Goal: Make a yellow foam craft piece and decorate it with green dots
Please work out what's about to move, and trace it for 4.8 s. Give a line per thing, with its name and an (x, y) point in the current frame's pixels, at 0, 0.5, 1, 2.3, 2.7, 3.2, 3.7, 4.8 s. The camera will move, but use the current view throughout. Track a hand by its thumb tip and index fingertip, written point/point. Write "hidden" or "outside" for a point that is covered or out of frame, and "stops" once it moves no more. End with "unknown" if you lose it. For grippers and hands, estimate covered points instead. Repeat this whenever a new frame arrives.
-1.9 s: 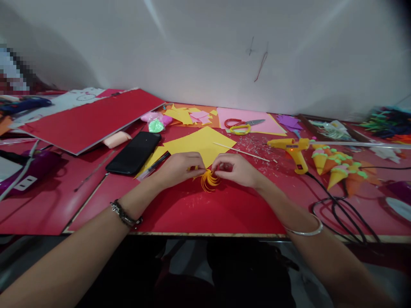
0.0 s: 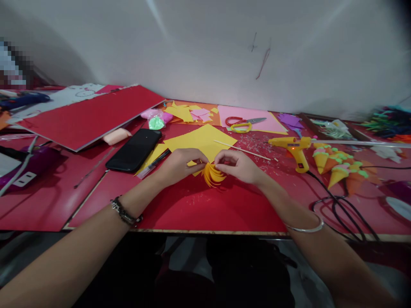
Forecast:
left hand: (205, 165)/(206, 164) (206, 164)/(208, 164) (206, 165)/(209, 166) (209, 166)/(211, 165) (209, 166)/(210, 166) (207, 162)/(209, 161) (199, 153)/(201, 153) (204, 157)/(201, 158)

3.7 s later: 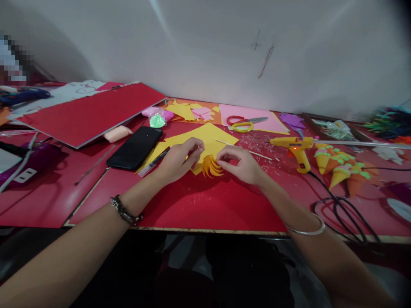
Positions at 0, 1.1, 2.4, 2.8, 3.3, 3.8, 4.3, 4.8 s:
left hand: (201, 151)/(202, 151) (206, 156)/(202, 157) (207, 159)/(209, 159) (201, 153)/(206, 155) (203, 155)/(206, 156) (205, 153)/(203, 154) (201, 150)/(200, 156) (202, 157)/(208, 147)

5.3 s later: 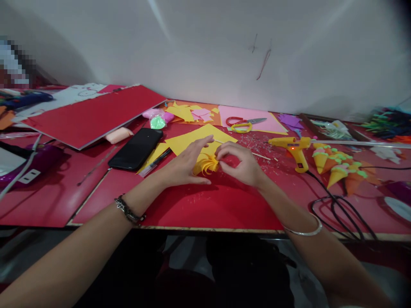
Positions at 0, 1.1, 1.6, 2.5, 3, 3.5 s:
left hand: (210, 182)/(215, 138) (208, 168)/(206, 159) (211, 171)/(213, 152) (212, 171)/(214, 150) (213, 165)/(215, 153) (215, 167)/(214, 146)
right hand: (222, 162)/(219, 162) (211, 171)/(210, 154) (213, 171)/(207, 152) (210, 170)/(211, 155) (211, 171)/(209, 148) (210, 172)/(209, 148)

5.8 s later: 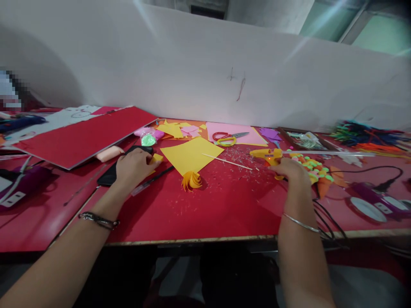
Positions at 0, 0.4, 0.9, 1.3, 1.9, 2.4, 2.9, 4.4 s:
yellow foam cone: (156, 159) (157, 150) (157, 143) (157, 144) (176, 153) (181, 157) stops
yellow hot glue gun: (270, 156) (274, 145) (265, 135) (261, 132) (241, 135) (222, 147) (215, 151) (220, 149)
left hand: (160, 160)/(151, 161) (158, 145)/(162, 150) (162, 149)/(165, 148) (168, 152)/(168, 150) (180, 162)/(178, 160) (183, 167)/(180, 154) (181, 164)/(178, 153) (177, 163)/(178, 157)
right hand: (268, 166)/(275, 166) (273, 154)/(280, 153) (263, 145)/(270, 142) (259, 142)/(265, 135) (238, 146)/(239, 142) (214, 162)/(223, 155) (211, 168)/(216, 159) (221, 160)/(223, 151)

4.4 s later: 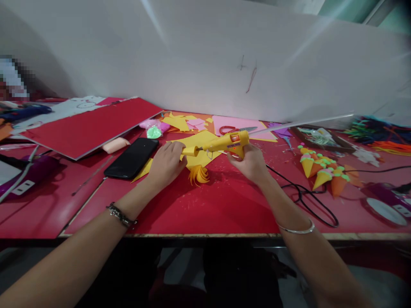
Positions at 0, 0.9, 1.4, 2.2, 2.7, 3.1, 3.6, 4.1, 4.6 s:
yellow hot glue gun: (229, 143) (222, 147) (222, 148) (221, 148) (223, 146) (222, 145) (224, 144) stops
left hand: (184, 156)/(185, 150) (181, 160)/(178, 160) (183, 161)/(179, 162) (185, 162)/(179, 164) (185, 162)/(180, 165) (187, 162)/(182, 166) (185, 160)/(184, 161) (186, 158)/(187, 156) (182, 156)/(184, 153)
right hand: (229, 154)/(232, 146) (231, 158)/(227, 142) (222, 160)/(225, 142) (229, 159)/(225, 142) (230, 157)/(227, 142) (229, 157)/(226, 141) (219, 157)/(225, 143) (221, 158)/(226, 152) (225, 160)/(228, 157)

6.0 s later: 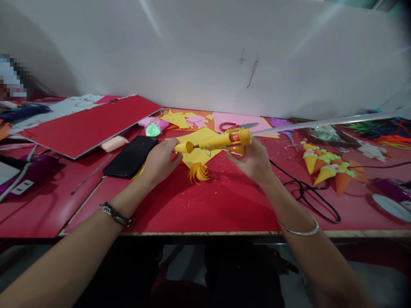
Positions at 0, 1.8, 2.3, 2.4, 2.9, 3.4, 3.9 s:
yellow hot glue gun: (229, 141) (272, 142) stops
left hand: (180, 152)/(180, 149) (184, 155)/(181, 149) (184, 157)/(180, 148) (184, 158)/(181, 148) (185, 160)/(182, 149) stops
right hand: (229, 151)/(232, 137) (271, 152)/(276, 151) (207, 165)/(202, 160) (205, 168)/(200, 163) (203, 169)/(200, 168) stops

